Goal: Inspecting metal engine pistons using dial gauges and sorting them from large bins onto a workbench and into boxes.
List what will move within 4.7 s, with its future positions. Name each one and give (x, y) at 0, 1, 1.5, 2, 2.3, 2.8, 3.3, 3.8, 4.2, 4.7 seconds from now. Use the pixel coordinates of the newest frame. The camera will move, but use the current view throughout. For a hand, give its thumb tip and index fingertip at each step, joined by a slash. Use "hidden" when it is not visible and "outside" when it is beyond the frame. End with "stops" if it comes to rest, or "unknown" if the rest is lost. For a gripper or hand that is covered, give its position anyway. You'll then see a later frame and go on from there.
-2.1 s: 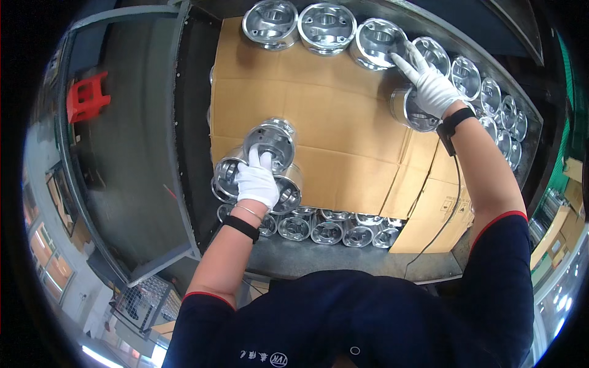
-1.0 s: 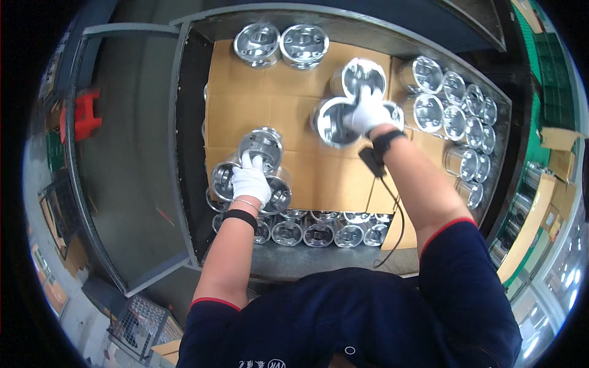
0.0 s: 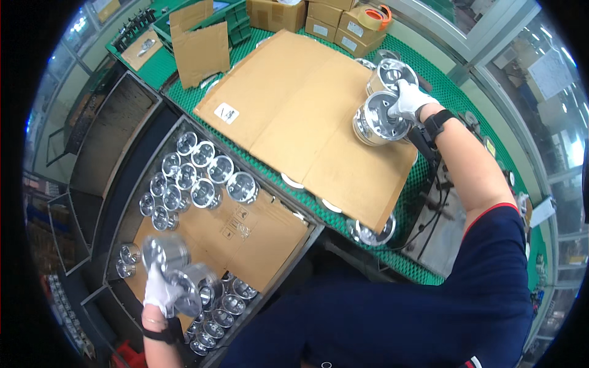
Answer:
bunch of three metal pistons: (178, 274) (350, 68) (350, 68) hidden hidden hidden hidden hidden hidden hidden
pair of metal pistons: (127, 260) (127, 260) (127, 260) (127, 260) (128, 257) (134, 262) (144, 274) (171, 304) (175, 196) (243, 93)
pair of metal pistons: (155, 211) (155, 211) (155, 211) (155, 211) (158, 210) (157, 215) (157, 244) (238, 78) (292, 43) (293, 46)
left hand: (183, 289)/(163, 261) (341, 78)/(339, 50) (192, 301)/(180, 294) (155, 292)/(148, 293) (134, 258)/(127, 268) (135, 261)/(126, 259) (144, 268)/(140, 265) (173, 304)/(156, 291) (182, 204)/(166, 179) (240, 99)/(250, 80)
right hand: (393, 114)/(403, 88) (401, 113)/(403, 89) (392, 99)/(396, 74) (167, 214)/(161, 206) (171, 207)/(160, 199) (166, 210)/(157, 207) (177, 246)/(167, 229) (241, 75)/(242, 51) (291, 42)/(293, 26) (290, 44)/(293, 32)

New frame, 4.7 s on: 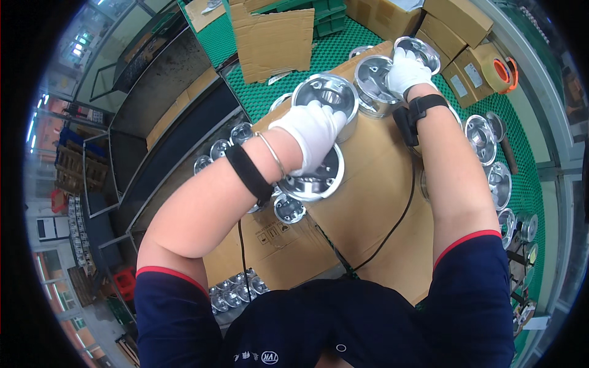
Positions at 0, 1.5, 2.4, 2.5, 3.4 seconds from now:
pair of metal pistons: (318, 138) (303, 130) stops
bunch of three metal pistons: (235, 185) (235, 185) (232, 198) (231, 198) (221, 289)
pair of metal pistons: hidden (301, 189) (298, 195) (298, 195) (312, 269)
left hand: (313, 147)/(331, 121) (238, 227)/(231, 211) (233, 208)/(241, 193) (232, 206)/(242, 192) (225, 297)/(213, 277)
right hand: (392, 70)/(400, 53) (291, 192)/(285, 186) (289, 196)/(282, 189) (289, 196)/(283, 188) (297, 286)/(307, 260)

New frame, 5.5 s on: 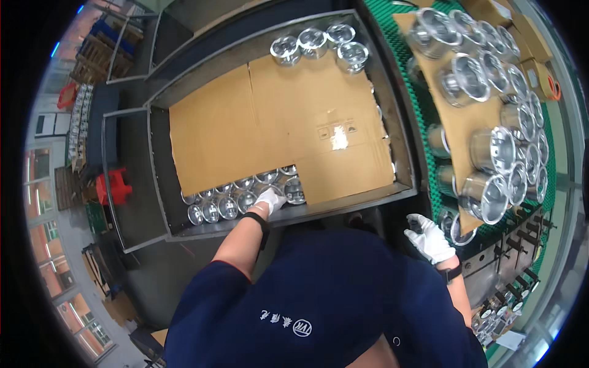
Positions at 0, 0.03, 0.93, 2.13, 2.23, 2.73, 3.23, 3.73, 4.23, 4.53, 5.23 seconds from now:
printed cardboard sheet: (341, 147) (341, 147) (344, 145) (136, 157) (139, 153) (193, 133) (231, 123) stops
shiny metal piston: (485, 197) (485, 197) (485, 197) (485, 197) (485, 197) (485, 197) (485, 197) (485, 197) (479, 177) (475, 167) (493, 295)
left hand: (285, 199)/(278, 194) (285, 200)/(278, 194) (302, 171)/(316, 174) (105, 229)/(102, 220) (105, 225)/(100, 217) (234, 203)/(225, 189) (135, 236)/(146, 224) outside (466, 242)/(487, 226) (477, 187)/(492, 171) (510, 300)/(504, 291)
right hand: (407, 232)/(410, 218) (402, 232)/(406, 219) (388, 273)/(393, 268) (394, 281)/(396, 278) (392, 280)/(395, 277) (376, 275)/(380, 269) (365, 305)/(367, 302) (373, 303)/(376, 300) (393, 313)/(398, 308) (413, 320)/(417, 315) (464, 320)/(500, 304)

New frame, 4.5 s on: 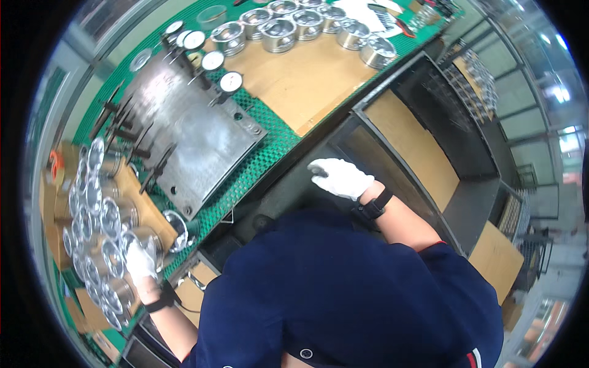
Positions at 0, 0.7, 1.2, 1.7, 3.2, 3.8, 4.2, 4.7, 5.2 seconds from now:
shiny metal piston: (143, 248) (158, 193) (186, 144) (186, 141) (187, 122) (223, 110) (320, 50) (332, 50) (330, 40)
shiny metal piston: (118, 217) (118, 217) (118, 217) (118, 217) (118, 217) (118, 217) (118, 217) (119, 231) (122, 231)
left hand: (148, 242)/(131, 233) (134, 206)/(149, 194) (207, 166)/(162, 152) (204, 160)/(185, 147) (198, 143)/(181, 128) (199, 125)/(186, 108) (204, 100)/(181, 75) (121, 214)/(104, 210) (128, 217)/(117, 223)
right hand: (315, 180)/(311, 169) (221, 208)/(175, 142) (209, 160)/(175, 112) (223, 144)/(206, 111) (221, 147)/(225, 115) (243, 110)/(233, 77) (335, 44)/(327, 49) (340, 46)/(338, 56) (331, 46)/(335, 36)

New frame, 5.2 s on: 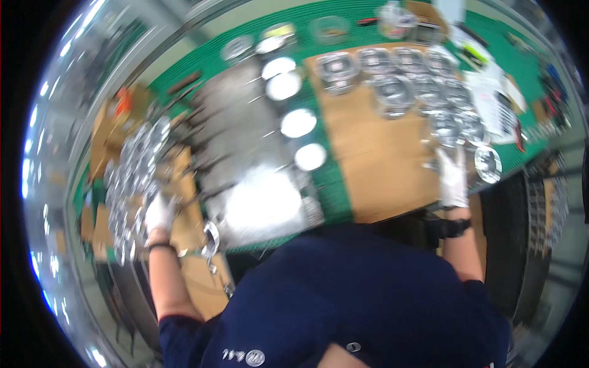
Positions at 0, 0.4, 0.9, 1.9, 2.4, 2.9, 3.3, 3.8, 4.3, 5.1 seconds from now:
shiny metal piston: (164, 198) (171, 233) (235, 210) (262, 183) (261, 170) (261, 168) (261, 168) (343, 183) (379, 110) (336, 111)
shiny metal piston: (152, 225) (152, 225) (152, 225) (152, 225) (152, 225) (152, 225) (152, 225) (152, 225) (152, 225) (164, 223)
left hand: (173, 198)/(161, 195) (155, 217)/(165, 214) (246, 233)/(220, 198) (259, 211)/(247, 194) (262, 195)/(245, 182) (261, 196)/(244, 180) (261, 194)/(243, 179) (277, 224)/(266, 167) (220, 236)/(209, 221) (162, 210)/(159, 208)
right hand: (439, 151)/(450, 136) (346, 169)/(346, 141) (247, 234)/(224, 176) (280, 224)/(287, 198) (278, 216)/(297, 172) (279, 213)/(297, 169) (279, 212)/(297, 168) (351, 189)/(350, 164) (382, 116)/(382, 125) (376, 151)/(375, 132)

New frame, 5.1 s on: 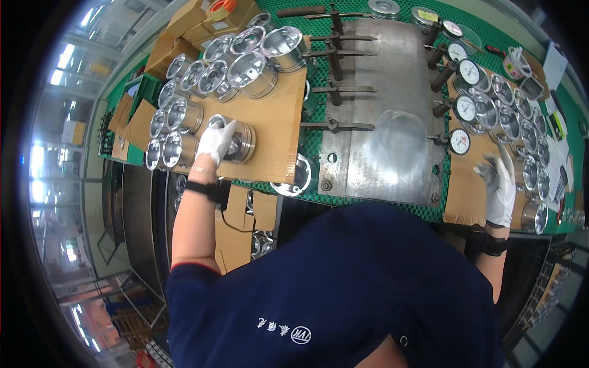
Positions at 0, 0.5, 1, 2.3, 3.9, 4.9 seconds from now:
shiny metal piston: (232, 140) (386, 156) (408, 147) (409, 125) (507, 171) hidden
left hand: (236, 125)/(227, 123) (371, 180)/(362, 140) (388, 172)/(395, 142) (394, 151)/(396, 127) (317, 246)/(311, 235) (216, 283)/(214, 285)
right hand: (500, 162)/(498, 147) (383, 191)/(416, 116) (414, 182)/(436, 132) (404, 180)/(421, 144) (516, 171)/(508, 164) (198, 199)/(193, 191)

